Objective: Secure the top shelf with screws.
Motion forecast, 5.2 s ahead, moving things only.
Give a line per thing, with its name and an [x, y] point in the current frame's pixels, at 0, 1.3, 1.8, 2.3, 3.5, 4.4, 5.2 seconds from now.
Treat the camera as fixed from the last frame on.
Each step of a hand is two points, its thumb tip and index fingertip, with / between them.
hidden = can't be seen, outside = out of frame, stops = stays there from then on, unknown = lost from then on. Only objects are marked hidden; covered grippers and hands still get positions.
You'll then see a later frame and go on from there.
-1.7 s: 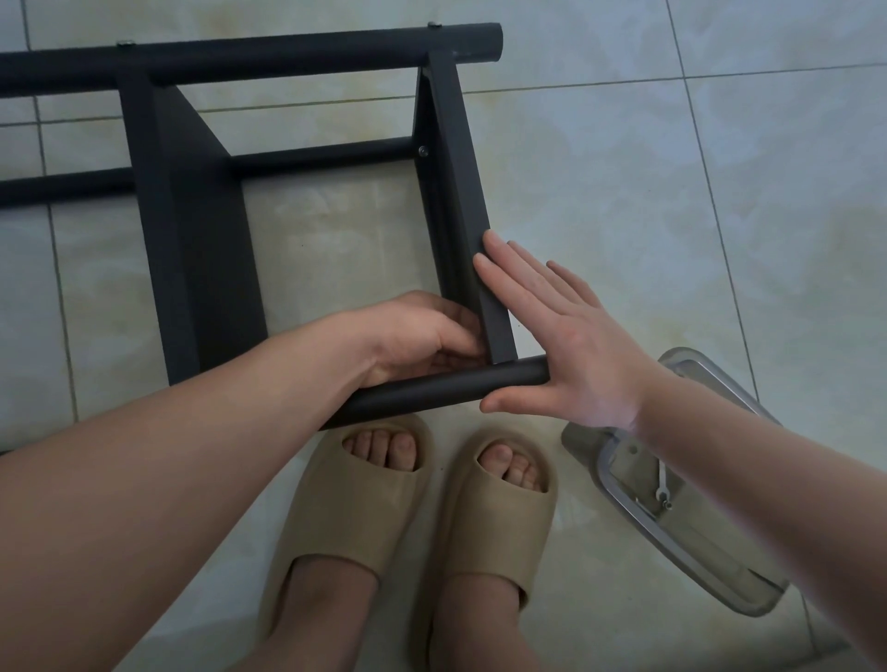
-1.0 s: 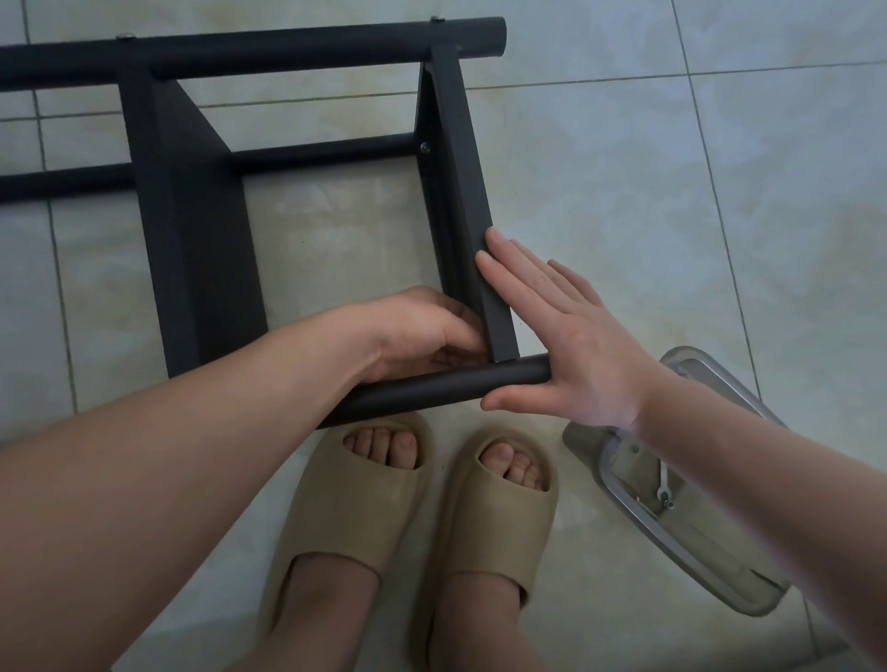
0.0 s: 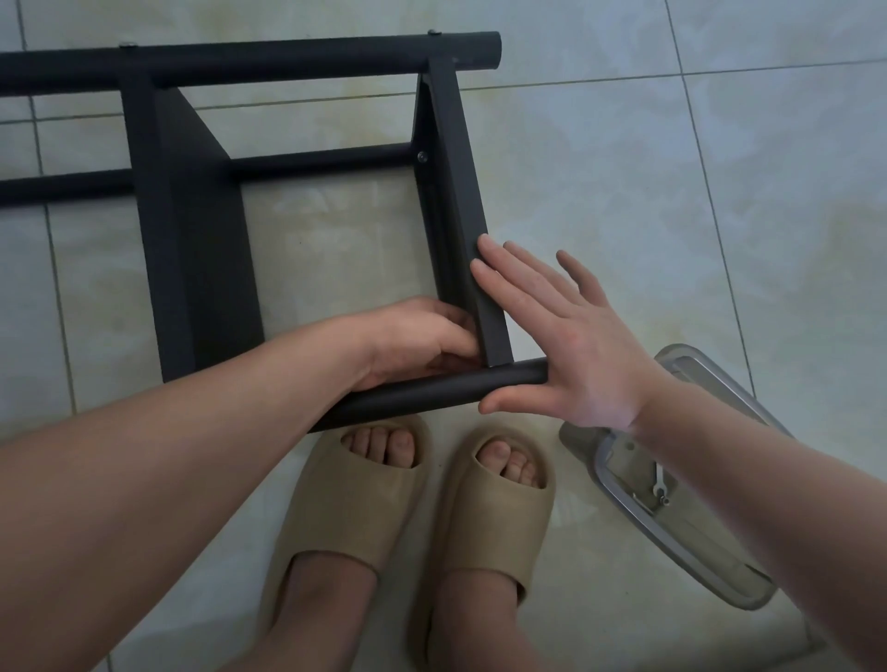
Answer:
left hand: [482, 361]/[499, 359] [476, 363]/[496, 354] [478, 365]/[494, 357] [475, 362]/[483, 343] [477, 360]/[486, 361] [472, 366]/[493, 363] [473, 364]/[491, 356]

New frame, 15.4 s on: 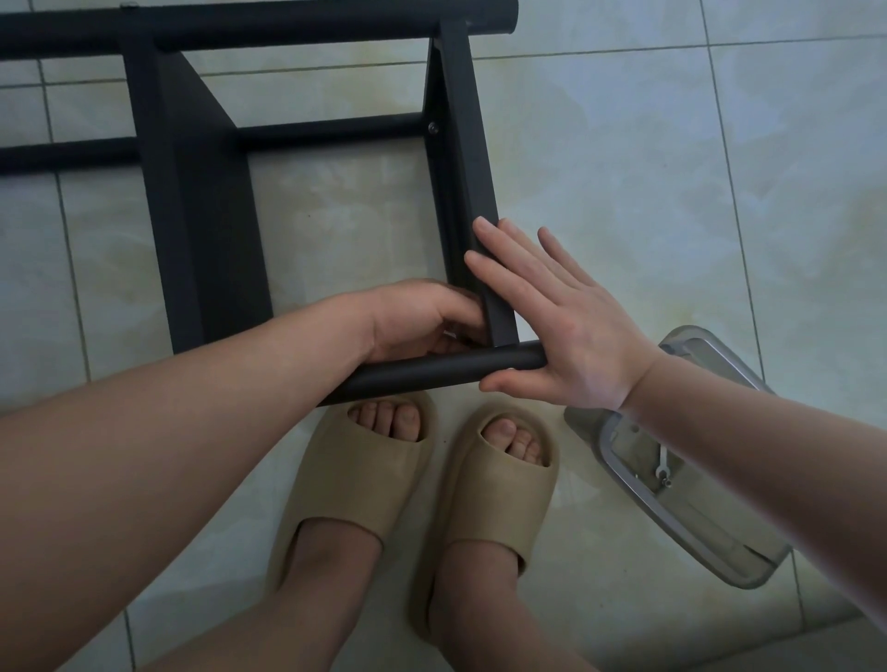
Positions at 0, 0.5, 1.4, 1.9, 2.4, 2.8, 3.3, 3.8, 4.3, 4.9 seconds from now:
black metal shelf rack: [197, 200] [197, 200] [198, 200] [217, 217] [123, 287] [68, 146] [116, 62] [67, 106] [268, 246] [268, 246]
left hand: [493, 335]/[512, 338] [492, 334]/[507, 330] [489, 336]/[500, 333] [408, 394]/[358, 407] [252, 185]/[203, 61] [254, 104]/[245, 84] outside [626, 73]/outside [785, 478]/[796, 407] [635, 492]/[613, 467]
right hand: [473, 370]/[480, 247] [473, 369]/[481, 248] [474, 368]/[479, 249] [484, 370]/[467, 264] [642, 215]/[553, 35] [635, 201]/outside [481, 76]/outside [776, 348]/[824, 161] [810, 479]/[790, 420] [654, 487]/[649, 475]

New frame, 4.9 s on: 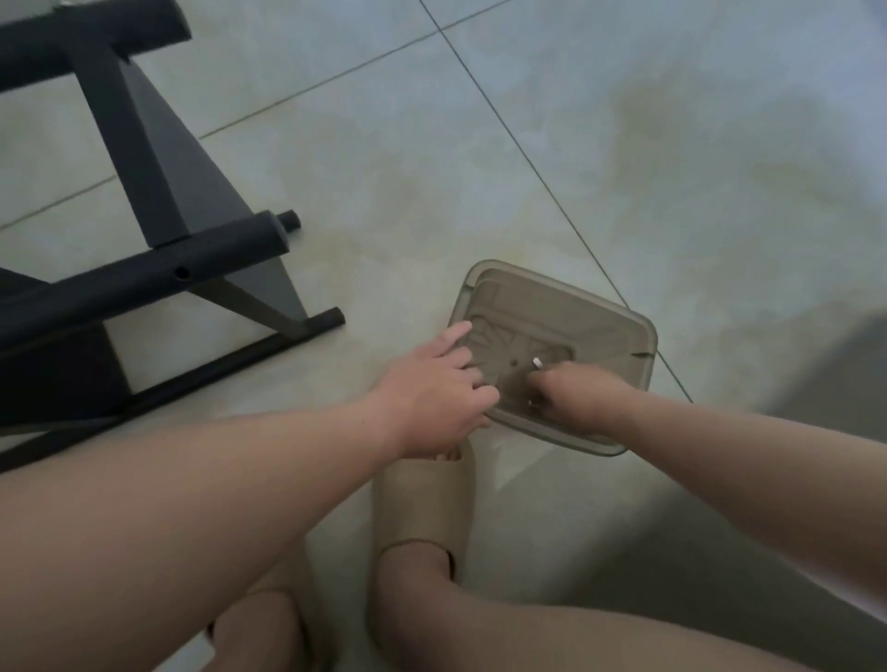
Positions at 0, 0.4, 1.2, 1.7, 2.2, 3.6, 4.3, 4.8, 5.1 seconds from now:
black metal shelf rack: [49, 346] [49, 346] outside outside [57, 419] [82, 432] [76, 434] [78, 440] [14, 365]
silver screw: hidden hidden [450, 316] [197, 618] hidden [400, 515] [353, 447] [324, 406] [309, 384]
left hand: [486, 415]/[471, 403] [489, 413]/[471, 399] outside [12, 431]/[34, 345] [266, 528]/[265, 489] [382, 391]/[388, 435] [386, 403]/[393, 428] [306, 516]/[237, 533] [226, 442]/[161, 429]
right hand: [543, 406]/[539, 398] [548, 410]/[542, 413] [482, 312]/[487, 305] [295, 576]/[281, 611] [430, 589]/[390, 581] [430, 511]/[409, 522] [415, 481]/[442, 494] [384, 449]/[433, 395] [303, 381]/[363, 338]

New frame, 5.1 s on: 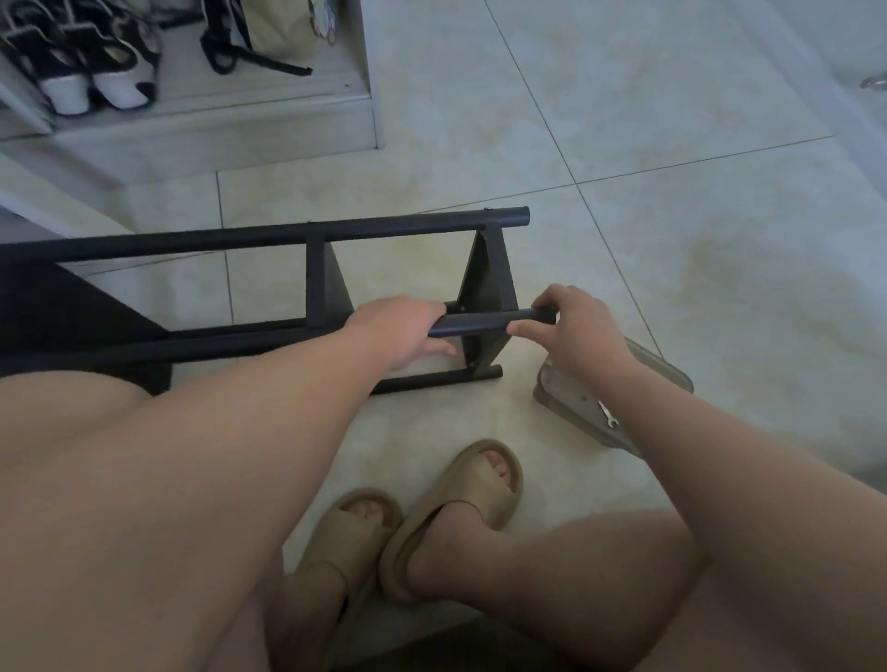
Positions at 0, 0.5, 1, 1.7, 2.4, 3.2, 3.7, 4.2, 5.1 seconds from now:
black metal shelf rack: [326, 298] [305, 274] [310, 276] [310, 276] [310, 276] [310, 276] [310, 276] [297, 246] [342, 346]
silver screw: [509, 324] [483, 276] [484, 276] [485, 276] [485, 276] [485, 276] [485, 276] hidden hidden
left hand: [455, 345]/[429, 330] [419, 298]/[403, 284] [568, 302]/[573, 269] [571, 407]/[568, 393] [566, 405]/[553, 398] [525, 218]/[540, 281] [412, 260]/[446, 248] [441, 243]/[458, 237] [471, 336]/[470, 352]
right hand: [507, 322]/[533, 314] [478, 273]/[511, 248] [630, 345]/[636, 281] [617, 430]/[613, 424] [619, 426]/[612, 426] [556, 243]/[550, 242] [518, 232]/[505, 237] [480, 269]/[490, 275] [494, 396]/[519, 395]

